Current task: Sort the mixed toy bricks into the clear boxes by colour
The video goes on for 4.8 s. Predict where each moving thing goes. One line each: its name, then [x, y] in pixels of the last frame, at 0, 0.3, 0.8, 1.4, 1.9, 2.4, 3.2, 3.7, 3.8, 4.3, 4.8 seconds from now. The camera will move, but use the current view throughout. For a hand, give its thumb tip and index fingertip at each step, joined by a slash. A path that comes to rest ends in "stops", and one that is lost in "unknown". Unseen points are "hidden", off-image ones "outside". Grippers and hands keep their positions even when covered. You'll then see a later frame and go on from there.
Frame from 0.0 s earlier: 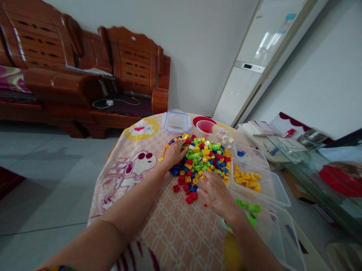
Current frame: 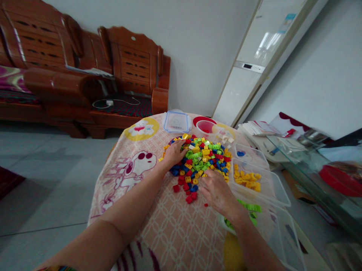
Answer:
yellow rectangular brick: [199, 175] [199, 175] [199, 175] [199, 175] [199, 175] [199, 175] [200, 172] [206, 171] [212, 168] [241, 168] hidden
right hand: [201, 188]/[201, 186] [238, 171]/[239, 174] [205, 183]/[206, 185] [194, 193]/[194, 191] [228, 172]/[228, 174] [215, 177]/[215, 178] [193, 187]/[193, 182] [203, 182]/[203, 179] [210, 178]/[210, 176] [241, 170]/[242, 173] [186, 190]/[183, 180]

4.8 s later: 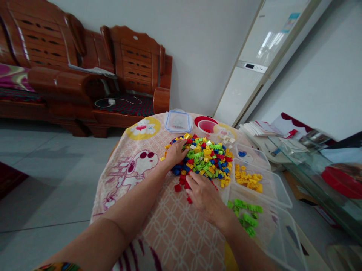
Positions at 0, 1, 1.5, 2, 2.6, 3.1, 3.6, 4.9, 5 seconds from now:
right hand: [188, 189]/[185, 180] [205, 180]/[203, 176] [246, 174]/[250, 177] [199, 182]/[196, 178] [173, 193]/[176, 176] [173, 190]/[173, 175] [173, 189]/[173, 175] [179, 185]/[179, 180] [184, 184]/[180, 180]

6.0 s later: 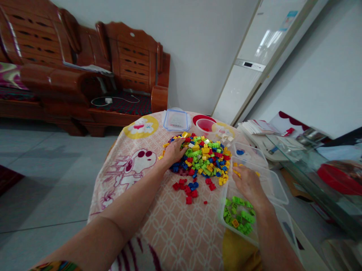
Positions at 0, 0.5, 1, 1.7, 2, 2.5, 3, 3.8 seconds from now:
right hand: [234, 172]/[231, 174] [211, 185]/[211, 187] [208, 183]/[211, 183] [195, 178]/[198, 180] [224, 160]/[225, 161] [228, 149]/[227, 150] [177, 171]/[178, 168] [188, 172]/[186, 167]

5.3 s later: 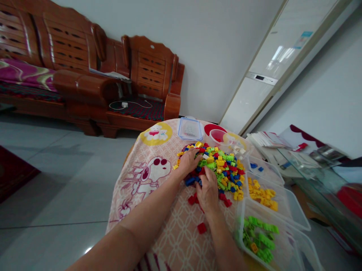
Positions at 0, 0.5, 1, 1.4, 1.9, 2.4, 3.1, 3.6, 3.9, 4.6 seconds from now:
blue square brick: [202, 174] [232, 172] [263, 171] hidden hidden hidden hidden hidden hidden hidden
long blue brick: [189, 181] [189, 181] [189, 181] [189, 181] [190, 184] [194, 187] [192, 190] [232, 179] [270, 170] hidden
right hand: [199, 181]/[197, 178] [208, 190]/[207, 183] [261, 174]/[259, 173] [242, 171]/[238, 166] [193, 187]/[187, 181] [195, 187]/[193, 182] [192, 190]/[189, 187] [231, 179]/[229, 176] [267, 169]/[266, 165] [200, 189]/[201, 191]

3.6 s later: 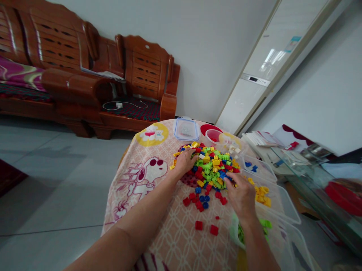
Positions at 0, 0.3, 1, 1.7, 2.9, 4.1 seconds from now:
long blue brick: [227, 178] [263, 168] hidden hidden hidden hidden
blue brick: [198, 190] [198, 190] [201, 190] [204, 191] [250, 168] hidden
right hand: [227, 178]/[224, 175] [261, 167]/[260, 164] [197, 188]/[198, 190] [204, 192]/[200, 183] [253, 170]/[254, 166] [207, 192]/[204, 191]

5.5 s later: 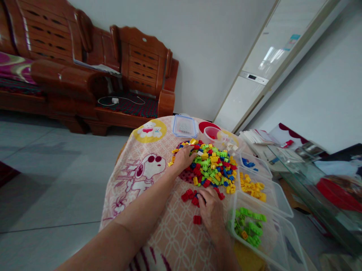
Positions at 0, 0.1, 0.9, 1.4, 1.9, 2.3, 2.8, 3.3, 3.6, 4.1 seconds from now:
blue round brick: [199, 192] [198, 192] [203, 194] [210, 196] [256, 163] hidden hidden hidden hidden hidden
blue round brick: [203, 201] [203, 201] [203, 201] [203, 201] [203, 201] [203, 201] [203, 201] [205, 203] [213, 201] [253, 166]
right hand: [201, 195]/[196, 192] [201, 196]/[196, 192] [205, 197]/[203, 195] [213, 200]/[210, 195] [256, 167]/[260, 161] [215, 192]/[211, 189] [205, 203]/[199, 204] [205, 203]/[201, 200] [212, 202]/[206, 198] [256, 171]/[256, 166]

